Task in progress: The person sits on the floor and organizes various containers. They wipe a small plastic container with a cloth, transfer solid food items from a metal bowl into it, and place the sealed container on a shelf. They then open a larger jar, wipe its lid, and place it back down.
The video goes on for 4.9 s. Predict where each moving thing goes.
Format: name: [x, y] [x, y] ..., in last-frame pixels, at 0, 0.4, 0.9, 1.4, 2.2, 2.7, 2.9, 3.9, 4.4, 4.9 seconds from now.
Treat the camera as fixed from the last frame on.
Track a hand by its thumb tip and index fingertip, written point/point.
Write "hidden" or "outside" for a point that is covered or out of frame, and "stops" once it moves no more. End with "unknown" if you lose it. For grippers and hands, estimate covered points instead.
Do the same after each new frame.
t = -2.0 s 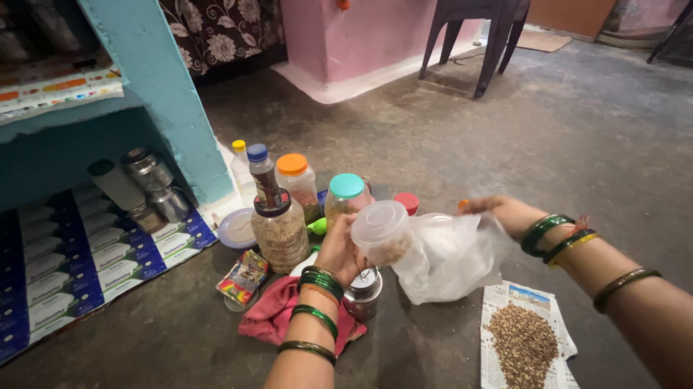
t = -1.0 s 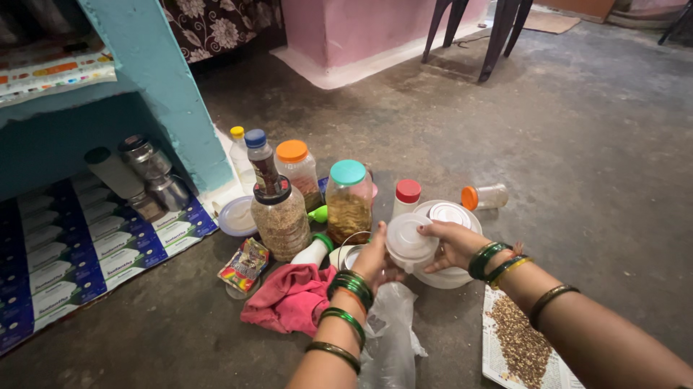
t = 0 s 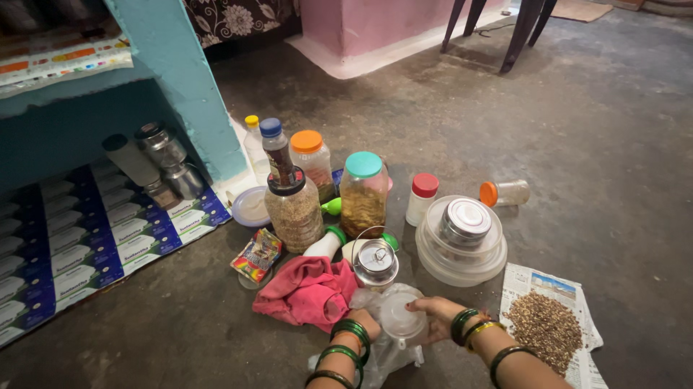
small clear plastic container with hinged lid: [403, 317] [423, 301] [487, 284] [465, 291] [442, 289] [432, 288] [433, 291] [441, 290] [409, 315] [408, 336]
translucent plastic bag: [379, 348] [402, 337] [450, 331] [461, 347] [461, 347] [461, 347] [461, 347] [461, 347] [461, 347] [446, 360]
small heap of brown food pieces: hidden hidden hidden hidden [433, 292] [425, 289] [427, 294] [441, 327] [441, 327] [439, 336]
left hand: [375, 326]/[367, 322] [384, 320]/[386, 303] [401, 319]/[402, 303] [473, 312]/[443, 262] [439, 321]/[427, 267] [409, 272]/[409, 277] [429, 278]/[415, 273] [429, 267]/[419, 276] [412, 290]/[406, 290] [411, 312]/[399, 319]
right hand: [410, 307]/[408, 310] [432, 285]/[427, 291] [500, 273]/[491, 276] [476, 270]/[463, 284] [467, 271]/[454, 258] [487, 261]/[468, 261] [490, 277]/[470, 272] [493, 260]/[478, 257] [446, 269]/[441, 272] [467, 338]/[465, 309]

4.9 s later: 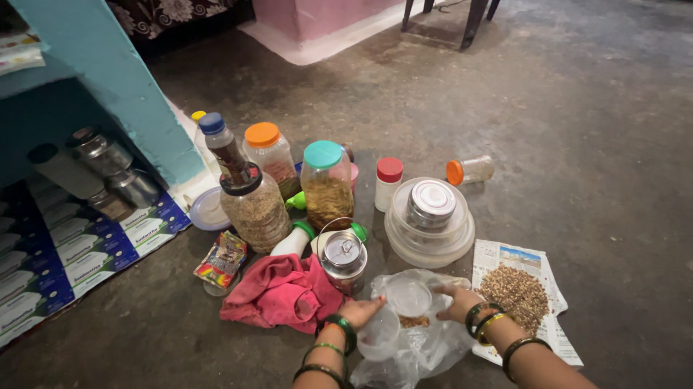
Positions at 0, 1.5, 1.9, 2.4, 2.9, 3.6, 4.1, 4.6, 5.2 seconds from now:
small clear plastic container with hinged lid: [383, 324] [524, 266] [573, 279] [509, 248] [408, 207] [269, 238] [238, 247] [231, 240] [260, 233]
translucent plastic bag: [417, 346] [561, 297] [624, 314] [564, 294] stops
pinkish-red cloth: [281, 293] [281, 293] [281, 293] [281, 293] [281, 293] [281, 293] [275, 305] [284, 284] [242, 292]
small heap of brown food pieces: [413, 321] hidden [617, 302] [562, 308] [562, 308] [562, 308] hidden hidden hidden
left hand: [384, 300]/[374, 307] [536, 234]/[520, 238] [576, 241]/[546, 251] [496, 217]/[491, 233] [384, 188]/[390, 197] [230, 193]/[250, 194] [196, 208]/[215, 202] [192, 199]/[208, 198] [206, 159]/[241, 141]
right hand: [439, 318]/[436, 290] [594, 279]/[595, 254] [648, 325]/[638, 300] [577, 208]/[559, 207] [439, 173]/[434, 152] [283, 178]/[274, 177] [278, 297]/[272, 279] [298, 244]/[306, 238] [230, 159]/[235, 153]

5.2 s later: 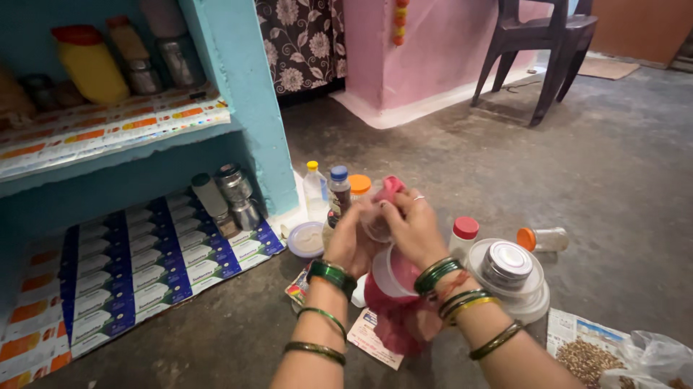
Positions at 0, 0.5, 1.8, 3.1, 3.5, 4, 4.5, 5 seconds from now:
small clear plastic container with hinged lid: [392, 265] [405, 280] [364, 270] [386, 284] [359, 270] [359, 260] [368, 267] [358, 240]
pinkish-red cloth: [403, 303] [398, 264] [379, 280] [389, 290] [372, 289] [396, 289] [384, 308] [394, 281]
left hand: [364, 205]/[386, 194] [377, 193]/[407, 194] [335, 190]/[367, 193] [370, 201]/[391, 204] [327, 193]/[360, 191] [291, 198]/[332, 186] [305, 209]/[341, 202] [326, 220]/[355, 219]
right hand: [386, 207]/[386, 203] [400, 206]/[402, 198] [370, 248]/[364, 239] [391, 218]/[391, 210] [367, 251]/[359, 242] [398, 232]/[390, 227] [387, 243]/[388, 234] [400, 213]/[398, 212]

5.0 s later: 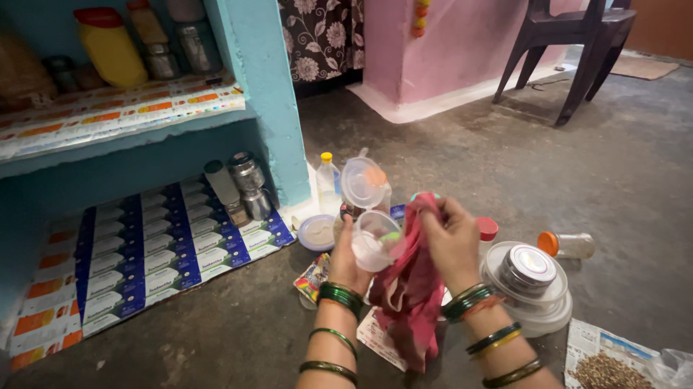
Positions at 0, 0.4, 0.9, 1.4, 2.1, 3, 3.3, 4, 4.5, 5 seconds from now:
small clear plastic container with hinged lid: [375, 236] [377, 231] [397, 233] [386, 234] [392, 234] [359, 224] [345, 219] [383, 213] [401, 233] [412, 224]
pinkish-red cloth: [413, 281] [388, 288] [392, 311] [379, 320] [385, 333] [390, 307] [387, 307] [416, 278] [427, 290] [426, 296]
left hand: [342, 213]/[372, 213] [359, 220]/[385, 227] [373, 218]/[389, 217] [372, 214]/[384, 216] [383, 213]/[391, 209] [334, 204]/[350, 199] [315, 210]/[324, 202] [403, 233]/[407, 219] [420, 244]/[427, 242] [417, 238]/[419, 241]
right hand: [422, 210]/[419, 209] [364, 251]/[358, 247] [380, 253]/[369, 242] [368, 277]/[357, 256] [378, 278]/[388, 265] [393, 263]/[386, 244] [399, 253]/[387, 235] [409, 246]/[402, 232] [429, 219]/[424, 208] [442, 224]/[435, 203]

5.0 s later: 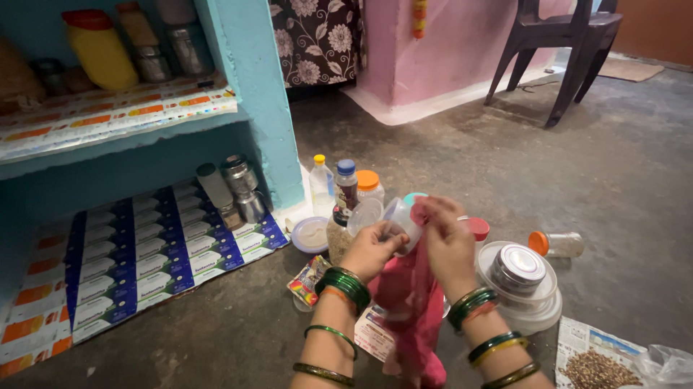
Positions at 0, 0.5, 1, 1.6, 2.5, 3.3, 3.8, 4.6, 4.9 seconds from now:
small clear plastic container with hinged lid: [401, 223] [406, 238] [419, 244] [360, 217] [361, 223] [362, 215] [382, 233] [372, 213] [381, 214]
pinkish-red cloth: [414, 294] [416, 315] [419, 316] [405, 330] [399, 327] [398, 310] [395, 303] [390, 313] [393, 326]
left hand: [405, 236]/[407, 239] [414, 253]/[417, 254] [418, 263]/[422, 250] [388, 217]/[389, 235] [361, 211]/[392, 226] [379, 209]/[368, 200] [367, 212]/[358, 202] [358, 210]/[363, 201] [366, 208]/[379, 199]
right hand: [429, 222]/[422, 201] [433, 224]/[412, 210] [442, 225]/[425, 214] [400, 235]/[397, 222] [395, 238]/[389, 226] [399, 225]/[389, 221] [415, 225]/[406, 207] [387, 249]/[375, 225] [396, 238]/[393, 230]

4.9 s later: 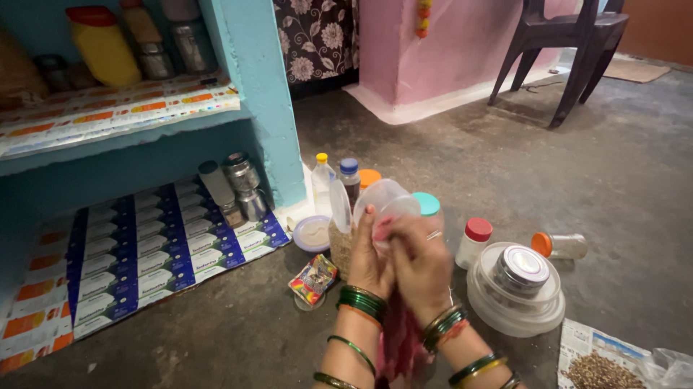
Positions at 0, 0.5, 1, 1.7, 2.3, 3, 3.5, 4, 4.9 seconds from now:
small clear plastic container with hinged lid: [384, 212] [379, 205] [383, 227] [387, 224] [314, 211] [406, 257] [416, 265] [424, 271] [441, 285]
pinkish-red cloth: [396, 324] [396, 317] [424, 280] [378, 337] [363, 337] [359, 357] stops
steel can with wire handle: [434, 295] [434, 295] [434, 295] [434, 295] [434, 295] [434, 295] [430, 288] [437, 293] [446, 286]
left hand: [369, 206]/[382, 197] [367, 204]/[377, 188] [380, 257]/[373, 186] [341, 212]/[361, 201] [271, 212]/[301, 195] [368, 246]/[405, 243] [380, 251]/[414, 249] [390, 259]/[420, 258] [416, 272]/[415, 275]
right hand: [400, 236]/[396, 228] [397, 237]/[391, 230] [478, 191]/[480, 177] [367, 264]/[361, 248] [368, 291]/[350, 263] [440, 295]/[444, 272] [432, 297]/[443, 277] [448, 291]/[453, 277] [463, 287]/[463, 270]

